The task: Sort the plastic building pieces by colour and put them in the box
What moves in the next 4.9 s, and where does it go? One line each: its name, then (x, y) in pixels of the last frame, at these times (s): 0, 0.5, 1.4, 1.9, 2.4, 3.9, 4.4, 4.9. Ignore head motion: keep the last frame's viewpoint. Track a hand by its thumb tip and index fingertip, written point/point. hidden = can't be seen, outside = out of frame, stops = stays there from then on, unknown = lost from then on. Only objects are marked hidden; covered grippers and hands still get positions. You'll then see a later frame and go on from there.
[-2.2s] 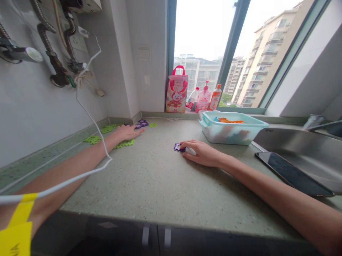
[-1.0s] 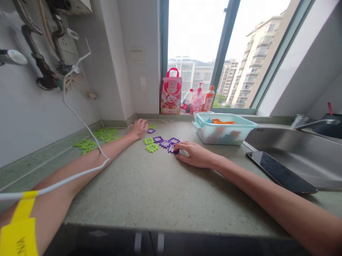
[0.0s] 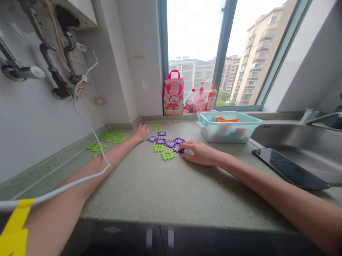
purple plastic building pieces: (167, 142) (167, 142) (167, 142) (167, 142) (167, 142) (174, 155) stops
purple plastic building piece: (178, 149) (179, 148) (185, 149) (186, 149) (191, 147) (183, 154) hidden hidden
purple plastic building piece: hidden (148, 130) (160, 138) stops
left hand: (149, 129)/(146, 127) (155, 133)/(152, 131) (171, 176)/(172, 174) (153, 150)/(154, 148) (160, 154)/(160, 151) (170, 160)/(173, 153) (171, 165)/(175, 148) (162, 152)/(166, 138)
right hand: (182, 157)/(177, 153) (183, 155)/(179, 152) (182, 155)/(178, 147) (187, 154)/(185, 147) (192, 150)/(188, 143) (183, 159)/(181, 155) (178, 159)/(176, 153) (182, 150)/(177, 140)

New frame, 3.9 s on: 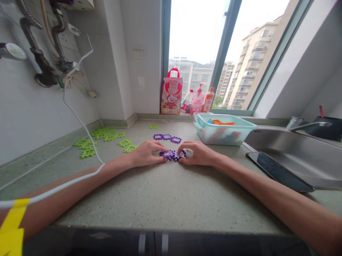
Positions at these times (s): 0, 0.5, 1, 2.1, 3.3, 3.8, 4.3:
purple plastic building piece: (167, 137) (167, 137) (167, 137) (167, 137) (167, 137) (167, 137) (184, 148)
purple plastic building piece: (158, 137) (158, 137) (158, 137) (156, 145) (166, 148) hidden hidden
left hand: (167, 160)/(171, 153) (169, 165)/(173, 147) (159, 151)/(164, 137) (155, 149)/(156, 146) (168, 155)/(171, 144) (161, 150)/(164, 142) (162, 150)/(162, 143)
right hand: (181, 159)/(179, 154) (177, 159)/(175, 153) (180, 149)/(175, 139) (179, 150)/(176, 145) (181, 144)/(176, 138) (179, 150)/(173, 145) (184, 148)/(186, 147)

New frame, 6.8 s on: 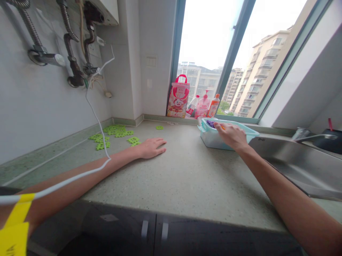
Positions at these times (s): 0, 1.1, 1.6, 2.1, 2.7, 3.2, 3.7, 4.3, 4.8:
green plastic building pieces: (117, 131) (117, 131) (120, 132) (130, 136) (154, 141) (156, 139) (156, 139) (158, 139) (157, 143)
green plastic building piece: hidden hidden hidden hidden (144, 164) (143, 165) (167, 154) (172, 158) (172, 158)
left hand: (166, 150)/(166, 143) (166, 150)/(166, 145) (131, 130)/(128, 125) (133, 134)/(129, 129) (154, 128)/(156, 128) (147, 136)/(145, 131) (151, 124)/(154, 125) (154, 137)/(154, 134) (140, 149)/(133, 147)
right hand: (215, 123)/(216, 125) (206, 132)/(205, 122) (190, 149)/(182, 145) (188, 150)/(181, 148) (186, 151)/(180, 149) (156, 184)/(146, 171) (175, 157)/(170, 151) (183, 152)/(180, 143) (183, 151)/(180, 145)

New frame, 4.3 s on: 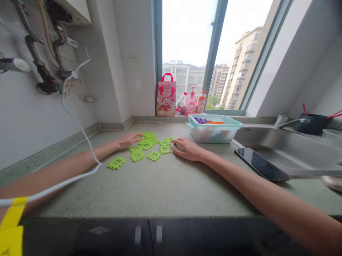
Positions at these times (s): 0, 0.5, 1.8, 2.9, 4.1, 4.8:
green plastic building pieces: (147, 141) (144, 146) (144, 146) (145, 154) stops
green plastic building piece: (169, 142) (170, 143) (174, 140) (170, 153) (171, 152) (168, 143)
left hand: (143, 139)/(144, 136) (128, 154)/(122, 153) (134, 153)/(136, 148) (143, 162)/(144, 154) (143, 159)/(146, 150) (141, 159)/(145, 151)
right hand: (173, 151)/(170, 142) (174, 150)/(170, 145) (175, 142)/(174, 136) (172, 158)/(167, 151) (173, 157)/(169, 150) (171, 148)/(167, 140)

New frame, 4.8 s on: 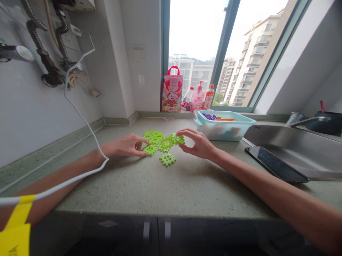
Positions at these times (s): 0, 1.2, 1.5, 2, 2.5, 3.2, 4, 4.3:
green plastic building pieces: (151, 149) (148, 149) (145, 149) (144, 148) (146, 149) (147, 141) (148, 150) (149, 149)
green plastic building piece: (177, 139) (173, 157) (173, 157) (173, 158) (172, 138) (175, 147) stops
left hand: (148, 155)/(151, 147) (146, 159)/(148, 147) (141, 154)/(143, 146) (139, 154)/(141, 147) (148, 155)/(147, 146) (150, 137)/(151, 136) (147, 154)/(152, 146) (147, 153)/(151, 142)
right hand: (180, 145)/(175, 136) (172, 165)/(167, 158) (174, 164)/(168, 158) (171, 166)/(167, 158) (174, 145)/(174, 140) (175, 153)/(173, 147) stops

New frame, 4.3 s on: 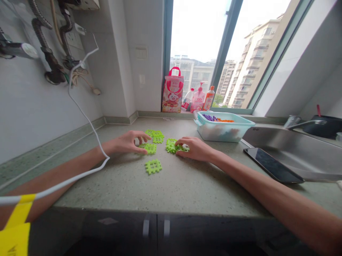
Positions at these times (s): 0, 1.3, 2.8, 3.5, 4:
green plastic building pieces: (149, 149) (159, 150) (163, 154) (174, 136) (238, 99)
green plastic building piece: (174, 146) (171, 136) hidden hidden hidden
left hand: (147, 152)/(151, 141) (160, 157)/(161, 140) (157, 157)/(162, 143) (156, 153)/(160, 139) (154, 154)/(157, 146)
right hand: (176, 153)/(175, 147) (173, 143)/(172, 138) (166, 162)/(165, 153) (177, 142)/(176, 136) (235, 105)/(241, 99)

